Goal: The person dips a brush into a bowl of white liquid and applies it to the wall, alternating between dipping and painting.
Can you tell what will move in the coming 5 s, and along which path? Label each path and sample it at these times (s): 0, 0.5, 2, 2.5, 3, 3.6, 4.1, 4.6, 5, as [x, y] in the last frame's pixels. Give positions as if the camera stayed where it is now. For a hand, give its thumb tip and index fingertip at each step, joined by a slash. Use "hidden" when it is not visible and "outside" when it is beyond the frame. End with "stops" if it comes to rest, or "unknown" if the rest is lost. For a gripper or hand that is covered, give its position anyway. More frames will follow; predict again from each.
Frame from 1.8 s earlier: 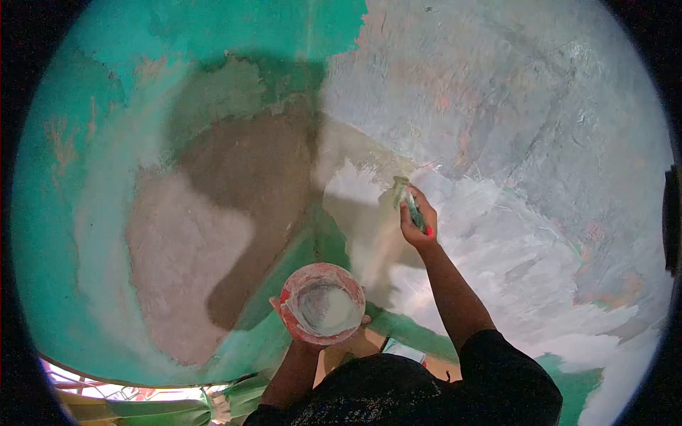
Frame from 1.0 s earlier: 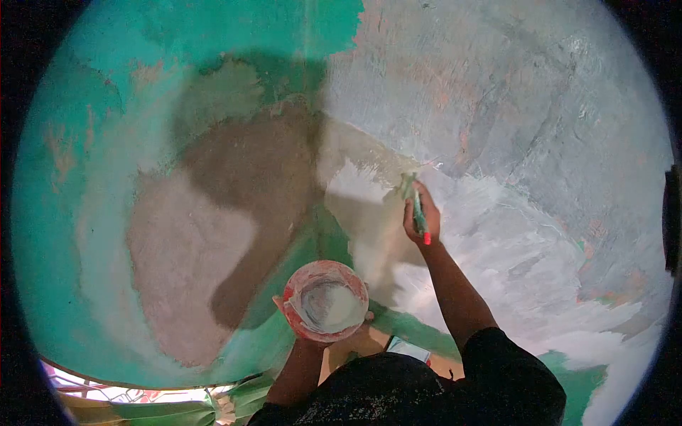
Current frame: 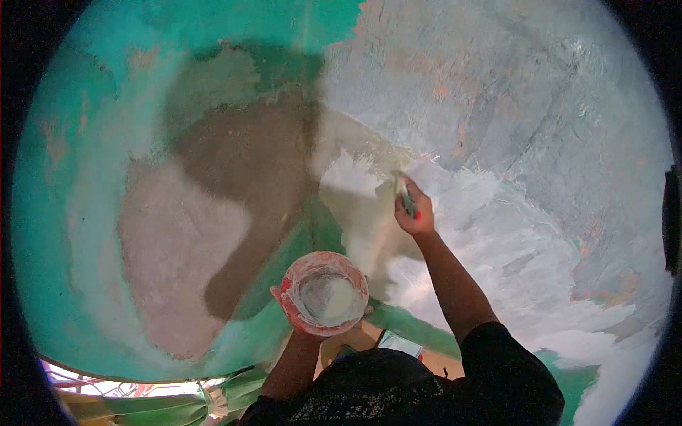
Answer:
red paint bowl: [324, 293] [329, 287] [338, 285] [322, 281] [296, 288] [295, 283] [305, 276] [261, 306] [230, 338]
green paintbrush with red tip: [406, 196] [410, 233] [393, 270] [389, 230] [373, 253] [389, 245] [380, 232] [302, 165] [261, 204]
left hand: [268, 293]/[309, 262] [265, 279]/[337, 251] [284, 266]/[358, 250] [269, 266]/[332, 247] [245, 280]/[308, 252] [242, 299]/[266, 264] [252, 286]/[301, 248] [207, 330]/[246, 272] [185, 366]/[217, 310]
right hand: [403, 195]/[401, 179] [393, 255]/[377, 225] [385, 296]/[369, 282] [404, 212]/[384, 201] [403, 236]/[367, 236] [415, 221]/[378, 220] [400, 221]/[378, 223] [316, 155]/[302, 146] [264, 195]/[264, 182]

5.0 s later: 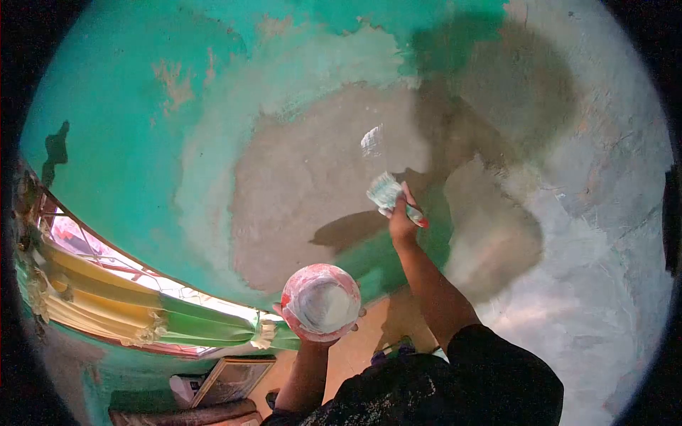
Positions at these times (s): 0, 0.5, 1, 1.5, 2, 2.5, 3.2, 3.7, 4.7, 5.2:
red paint bowl: [321, 302] [321, 305] [324, 305] [320, 306] [323, 305] [330, 309] [318, 318] stops
green paintbrush with red tip: [395, 201] [399, 125] [401, 179] [395, 180] [388, 140] [404, 183] [393, 203] [369, 172] [384, 225] [366, 144]
left hand: [272, 307]/[322, 277] [272, 309]/[329, 277] [278, 312]/[324, 280] [275, 315]/[321, 279] [272, 316]/[330, 272] [276, 317]/[332, 279] [268, 328]/[315, 286] [270, 325]/[322, 287] [272, 324]/[321, 289] [267, 329]/[321, 288]
right hand: [400, 195]/[403, 181] [405, 117]/[406, 100] [402, 175]/[404, 162] [398, 183]/[402, 165] [388, 133]/[402, 110] [401, 179]/[404, 166] [389, 203]/[398, 184] [366, 176]/[372, 146] [379, 232]/[381, 215] [360, 149]/[358, 122]

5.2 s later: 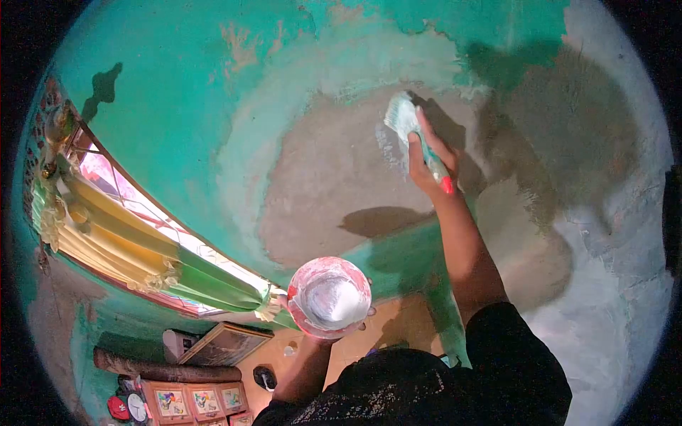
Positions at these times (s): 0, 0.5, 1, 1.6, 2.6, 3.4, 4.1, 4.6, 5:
green paintbrush with red tip: [416, 138] [406, 216] [394, 164] [391, 147] [383, 165] [388, 165] [392, 222] [384, 160] [403, 208]
right hand: [408, 142]/[413, 116] [402, 215]/[400, 195] [393, 168]/[392, 148] [388, 144]/[383, 129] [380, 172]/[376, 147] [380, 165]/[376, 146] [388, 228]/[386, 211] [380, 166]/[384, 140] [398, 204]/[403, 193]

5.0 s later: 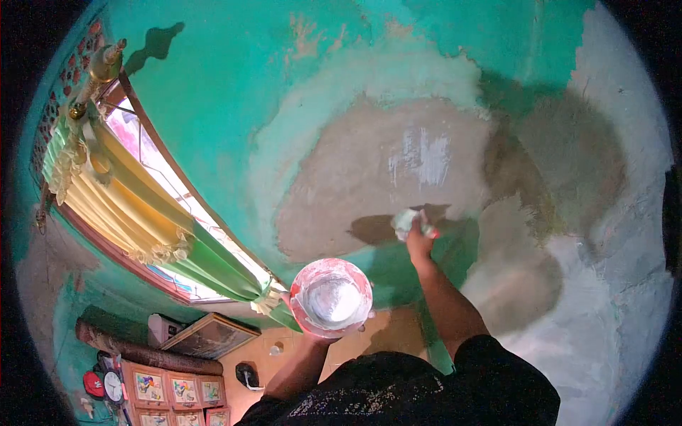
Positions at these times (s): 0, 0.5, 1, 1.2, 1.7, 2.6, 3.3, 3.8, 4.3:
green paintbrush with red tip: [413, 225] [403, 160] [400, 201] [400, 232] [399, 175] [396, 213] [386, 218] [397, 152] [388, 230]
left hand: [280, 294]/[340, 268] [285, 297]/[342, 273] [281, 295]/[341, 271] [280, 295]/[341, 270] [283, 297]/[337, 270] [286, 295]/[336, 272] [280, 304]/[337, 269] [285, 308]/[343, 272] [282, 303]/[338, 269]
right hand: [409, 220]/[416, 210] [396, 167]/[413, 137] [397, 207]/[406, 188] [395, 240]/[398, 220] [392, 173]/[393, 164] [390, 214]/[389, 201] [382, 224]/[380, 207] [391, 156]/[387, 140] [387, 243]/[382, 230]

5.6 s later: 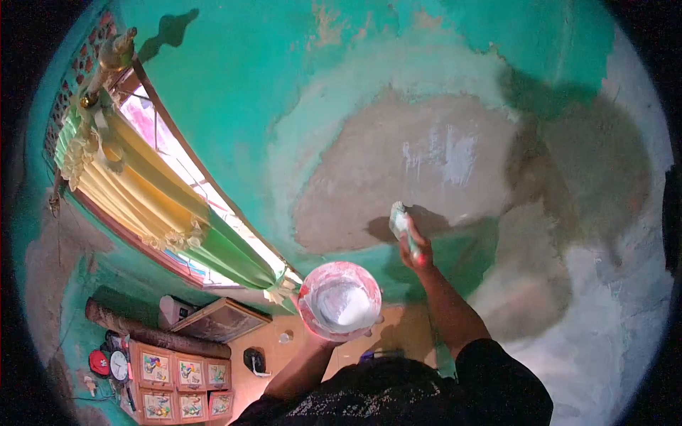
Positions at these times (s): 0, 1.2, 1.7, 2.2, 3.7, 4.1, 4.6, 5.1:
red paint bowl: [340, 300] [348, 304] [350, 305] [355, 301] [360, 300] [361, 297] [360, 295] [350, 296]
green paintbrush with red tip: [406, 230] [360, 311] [355, 317] [370, 305] [379, 296] [388, 292] [426, 263] [457, 253]
left hand: [289, 297]/[343, 275] [296, 283]/[370, 281] [298, 282]/[366, 276] [305, 283]/[368, 278] [316, 282]/[377, 281] [314, 279]/[378, 277] [310, 278]/[374, 271] [301, 284]/[359, 269]
right hand: [401, 226]/[406, 215] [365, 327]/[351, 313] [359, 332]/[345, 321] [366, 318]/[358, 305] [375, 304]/[371, 293] [379, 307]/[376, 298] [441, 246]/[414, 250] [469, 247]/[459, 236]

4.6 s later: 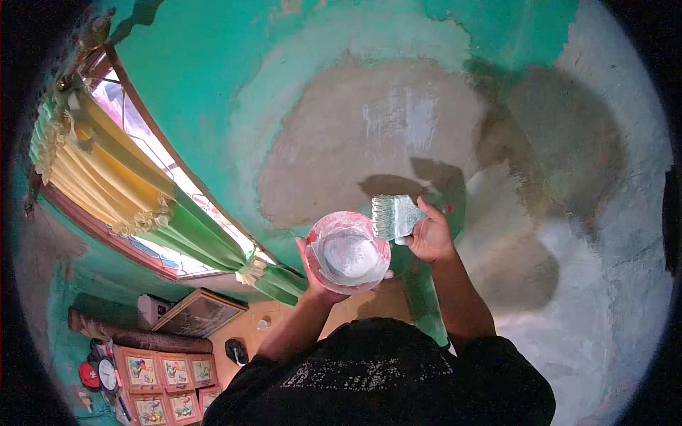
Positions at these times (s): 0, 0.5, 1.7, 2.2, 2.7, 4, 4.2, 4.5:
red paint bowl: [347, 252] [337, 255] stops
green paintbrush with red tip: [409, 216] [437, 208] [453, 118] [431, 188] [438, 113] [475, 120] [443, 129] [461, 131]
left hand: [294, 239]/[359, 226] [285, 247]/[343, 226] [280, 246]/[337, 225] [282, 248]/[339, 228] [283, 245]/[346, 227] [283, 246]/[344, 226] [282, 246]/[342, 224] [287, 247]/[343, 229]
right hand: [423, 198]/[396, 204] [449, 200]/[437, 191] [452, 111]/[461, 96] [430, 181]/[439, 170] [438, 106]/[444, 94] [478, 113]/[484, 102] [437, 125]/[444, 109] [456, 124]/[464, 109]

